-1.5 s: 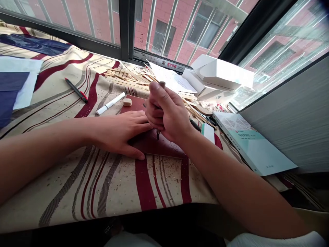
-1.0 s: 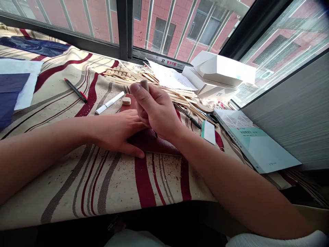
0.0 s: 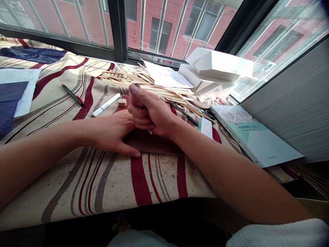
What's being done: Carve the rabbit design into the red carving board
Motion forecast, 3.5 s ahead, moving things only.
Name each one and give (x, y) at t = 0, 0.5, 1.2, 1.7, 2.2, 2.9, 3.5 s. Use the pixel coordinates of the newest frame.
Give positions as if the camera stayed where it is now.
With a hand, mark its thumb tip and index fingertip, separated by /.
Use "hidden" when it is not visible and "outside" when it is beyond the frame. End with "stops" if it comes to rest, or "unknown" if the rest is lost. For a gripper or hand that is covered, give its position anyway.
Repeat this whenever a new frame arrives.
left hand: (142, 155)/(150, 130) (139, 153)/(149, 130) (138, 149)/(149, 130) (138, 154)/(148, 132) unknown
right hand: (120, 74)/(141, 102) (121, 60)/(147, 100) (105, 75)/(130, 105) (107, 78)/(131, 104) (121, 83)/(139, 106) (125, 77)/(145, 111) (122, 66)/(146, 109)

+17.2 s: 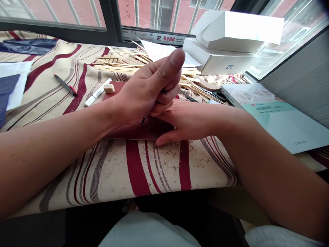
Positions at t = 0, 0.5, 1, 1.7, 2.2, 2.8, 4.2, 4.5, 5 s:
wooden-handled carving knife: (159, 95) (150, 88) (151, 92) (155, 94) (161, 99) (145, 88) (156, 92) (153, 97) (179, 84)
red carving board: (144, 126) (144, 126) (147, 129) (143, 129) (142, 128) (147, 127) (131, 128) (131, 128) (136, 113)
left hand: (194, 34)/(164, 84) (178, 20)/(154, 77) (191, 21)/(156, 81) (194, 52)/(162, 90) (189, 63)/(171, 94) (164, 36)/(148, 76) (176, 107)/(149, 106) (161, 103)/(149, 108) (101, 138)/(118, 119)
right hand: (155, 144)/(139, 120) (155, 144)/(142, 117) (156, 146)/(141, 119) (157, 147)/(145, 126) (157, 147)/(141, 127) (156, 146)/(137, 113) (164, 109)/(137, 88) (152, 91)/(123, 75) outside/(167, 69)

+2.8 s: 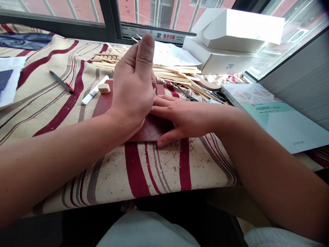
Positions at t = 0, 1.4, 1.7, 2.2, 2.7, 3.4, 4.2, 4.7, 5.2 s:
wooden-handled carving knife: (145, 86) (157, 90) (153, 95) (181, 82) (171, 78) (155, 84) (135, 88) (130, 95) (139, 92)
red carving board: (146, 126) (130, 127) (130, 127) (135, 112) (146, 109) (149, 118) (148, 124) stops
left hand: (165, 30)/(147, 73) (177, 106)/(149, 105) (161, 102)/(149, 106) (99, 138)/(117, 117) (129, 136)/(133, 132) (148, 148)/(152, 109) (143, 136)/(152, 115) (144, 135)/(151, 118) (144, 136)/(149, 116)
right hand: (156, 146)/(136, 112) (164, 108)/(136, 86) (153, 88)/(122, 72) unknown

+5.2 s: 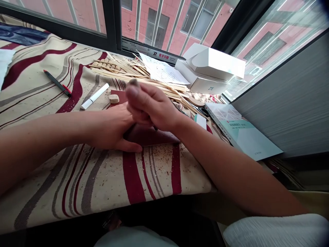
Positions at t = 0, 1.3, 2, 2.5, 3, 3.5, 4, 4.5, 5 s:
wooden-handled carving knife: (144, 105) (160, 100) (146, 103) (146, 101) (151, 101) (145, 105) (166, 94) (154, 99) (136, 103)
red carving board: (145, 132) hidden (145, 131) (145, 128) (145, 126) (145, 132) (147, 122) (146, 126) (146, 134)
right hand: (117, 72)/(140, 101) (143, 52)/(156, 91) (118, 69)/(140, 104) (115, 69)/(136, 97) (119, 66)/(141, 96) (116, 68)/(139, 100) (159, 31)/(167, 85) (134, 51)/(149, 90) (99, 87)/(128, 107)

